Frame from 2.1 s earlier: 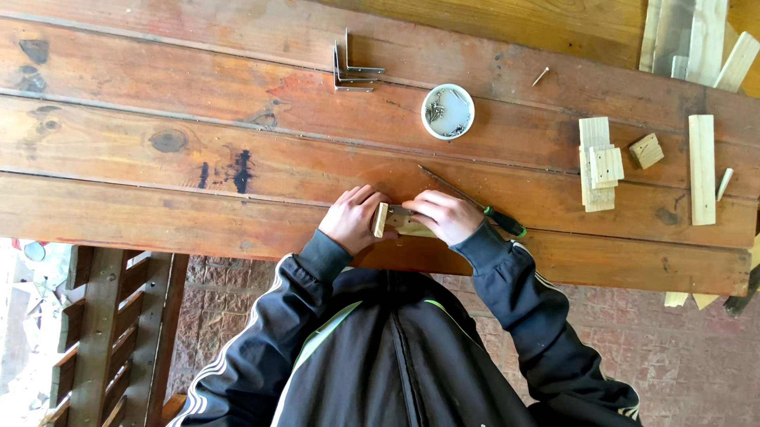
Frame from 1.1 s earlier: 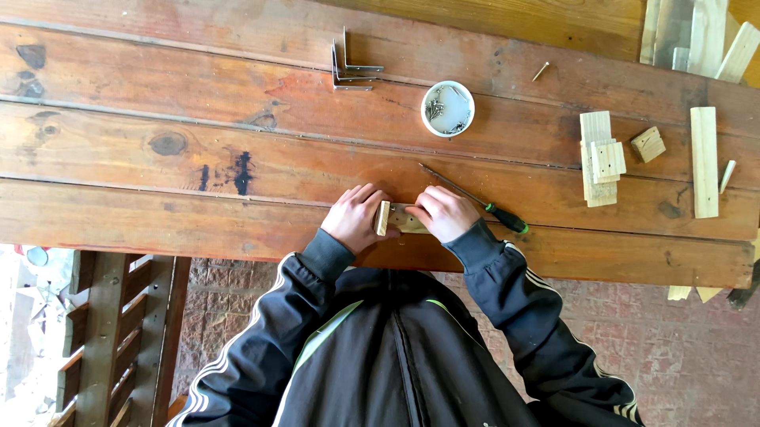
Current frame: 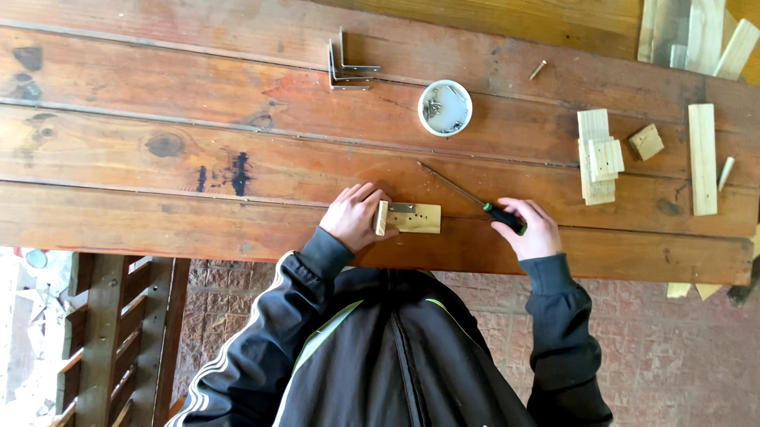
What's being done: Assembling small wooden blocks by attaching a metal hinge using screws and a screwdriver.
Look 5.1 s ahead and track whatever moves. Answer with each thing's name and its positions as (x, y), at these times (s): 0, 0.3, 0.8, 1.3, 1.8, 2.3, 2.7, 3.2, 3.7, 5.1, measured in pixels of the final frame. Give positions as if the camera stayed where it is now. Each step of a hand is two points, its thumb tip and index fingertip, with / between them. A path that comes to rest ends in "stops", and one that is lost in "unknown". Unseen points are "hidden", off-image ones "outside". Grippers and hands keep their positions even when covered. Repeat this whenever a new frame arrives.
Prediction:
black and green screwdriver: (487, 208) (525, 201) (502, 205) (479, 207) (456, 195) (489, 157) (480, 177) (444, 209) (452, 202) (454, 202)
right hand: (490, 227)/(500, 197) (524, 207)/(547, 193) (512, 196)/(534, 183) (479, 201)/(501, 182) (450, 197)/(458, 166) (500, 141)/(520, 100) (486, 164)/(514, 127) (462, 227)/(446, 201) (466, 210)/(458, 180) (440, 205)/(468, 181)

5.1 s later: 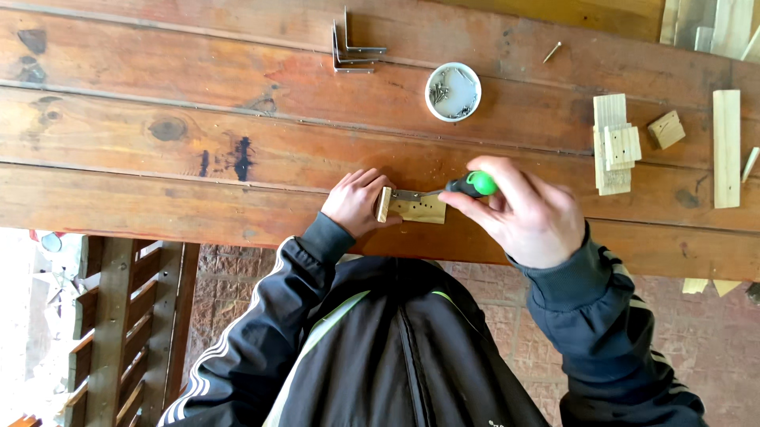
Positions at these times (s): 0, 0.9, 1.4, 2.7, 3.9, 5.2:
L-shaped wooden assembly with bracket: (411, 206) (412, 208) (411, 203) (403, 209) (190, 80) (205, 33)
black and green screwdriver: (458, 187) (449, 205) (450, 204) (490, 203) stops
left hand: (400, 223)/(390, 193) (403, 224)/(386, 192) (401, 220)/(385, 189) (383, 229)/(372, 197) (211, 113)/(154, 59) (263, 97)/(244, 75)
right hand: (445, 190)/(474, 166) (463, 220)/(451, 195) (453, 224)/(443, 203) (449, 227)/(457, 209) (211, 92)/(210, 82) (402, 187)/(405, 169)

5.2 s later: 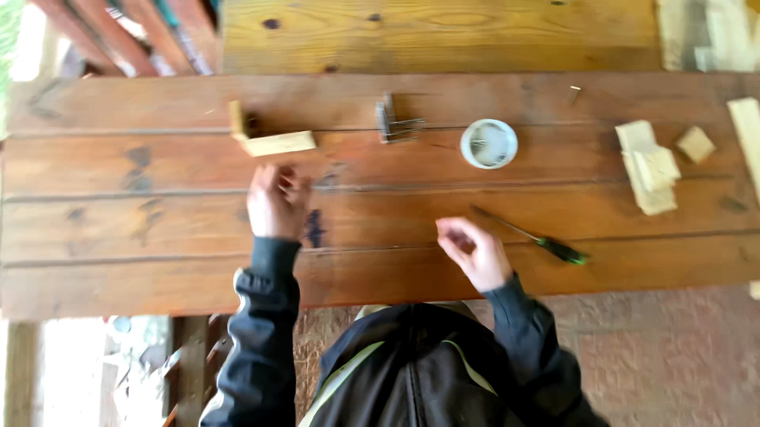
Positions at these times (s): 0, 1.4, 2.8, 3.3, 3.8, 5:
small square wooden block with holes: (658, 167) (549, 203) (450, 242) stops
metal L-shaped bracket: (391, 140) (391, 140) (369, 153) (394, 198) (442, 251) (442, 253)
left hand: (306, 180)/(291, 165) (454, 246)/(450, 238) (366, 151)/(351, 133) (378, 199)/(381, 198) (430, 258)/(434, 243) (433, 259)/(432, 250)
right hand: (438, 239)/(438, 223) (549, 217)/(571, 207) (541, 235)/(552, 219) (524, 211)/(531, 194) (459, 162)/(459, 154) (470, 243)/(466, 244)

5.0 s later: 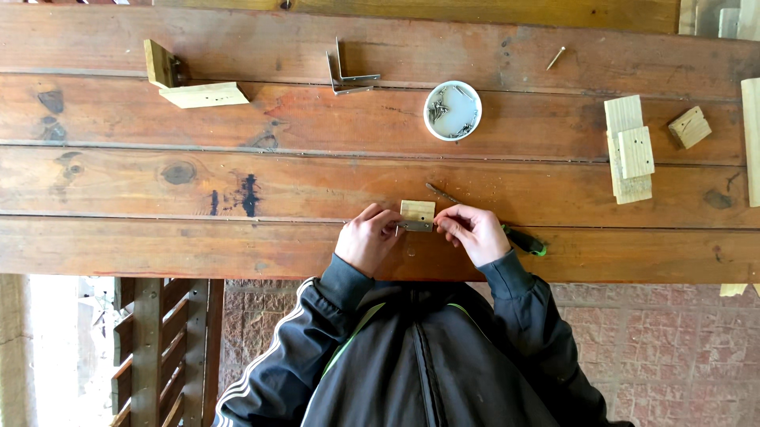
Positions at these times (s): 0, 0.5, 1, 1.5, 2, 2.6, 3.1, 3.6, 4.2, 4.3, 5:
left hand: (400, 231)/(400, 222) (399, 232)/(400, 222) (401, 233)/(402, 222) (410, 234)/(422, 199) (407, 231)/(410, 206) (410, 229)/(408, 215) stops
right hand: (440, 218)/(438, 218) (429, 219)/(429, 222) (423, 228)/(424, 221) stops

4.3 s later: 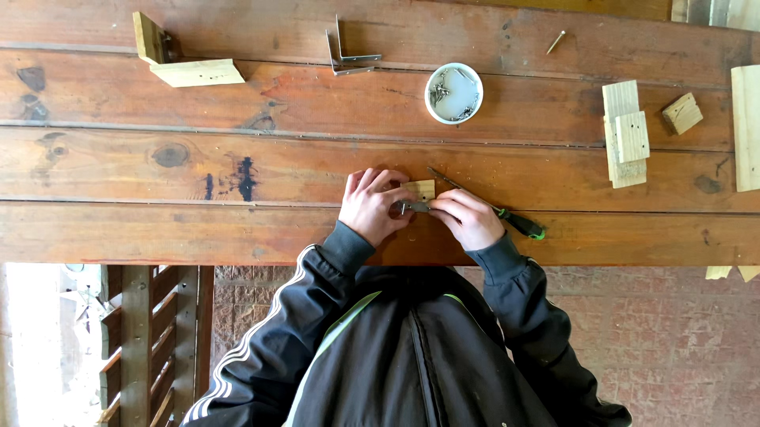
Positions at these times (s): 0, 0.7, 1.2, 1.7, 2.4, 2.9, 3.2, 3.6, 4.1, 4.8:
black and green screwdriver: (501, 213) (501, 213) (504, 212) (532, 209) (500, 210) (470, 206) (474, 207) (476, 211) (473, 220) (477, 212)
left hand: (409, 215)/(409, 200) (409, 214)/(409, 201) (417, 219)/(416, 196) (424, 215)/(422, 204) stops
right hand: (430, 212)/(428, 202) (426, 211)/(441, 207) (508, 231)/(517, 209) (554, 208)/(574, 192) (494, 199)/(534, 183) (490, 211)/(482, 172) (467, 203)/(498, 176) (505, 222)/(493, 197) (495, 235)/(489, 210) (499, 226)/(485, 197)

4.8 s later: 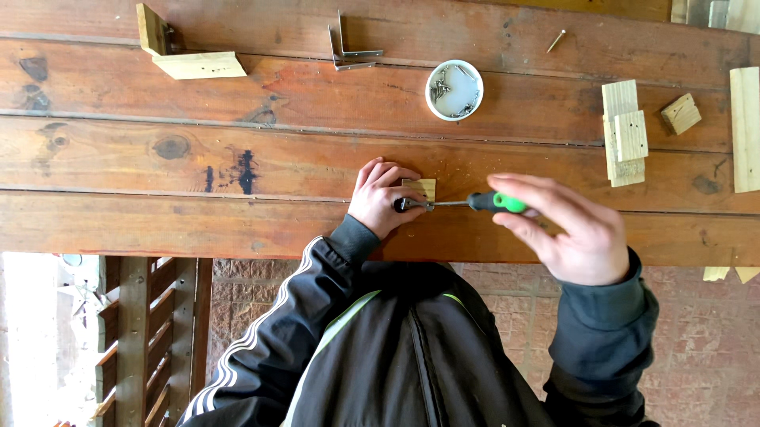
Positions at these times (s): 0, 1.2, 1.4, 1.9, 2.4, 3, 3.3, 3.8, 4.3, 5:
black and green screwdriver: (477, 202) (561, 198) (568, 209) (572, 203) (569, 195) (524, 193) (512, 189) (448, 165) stops
left hand: (424, 209)/(420, 199) (415, 211)/(418, 186) (416, 212)/(421, 182) (413, 212)/(416, 183) (414, 210)/(418, 184) (408, 215)/(411, 179) (404, 215)/(405, 188) (403, 208)/(403, 194) (403, 215)/(403, 187) (403, 215)/(402, 185)
right hand: (499, 217)/(485, 187) (601, 191)/(609, 202) (603, 206)/(614, 212) (597, 202)/(605, 204) (591, 200)/(599, 196) (521, 211)/(537, 196) (516, 203)/(524, 188) (474, 129)/(479, 114) (442, 94)/(447, 89) (447, 101)/(452, 97)

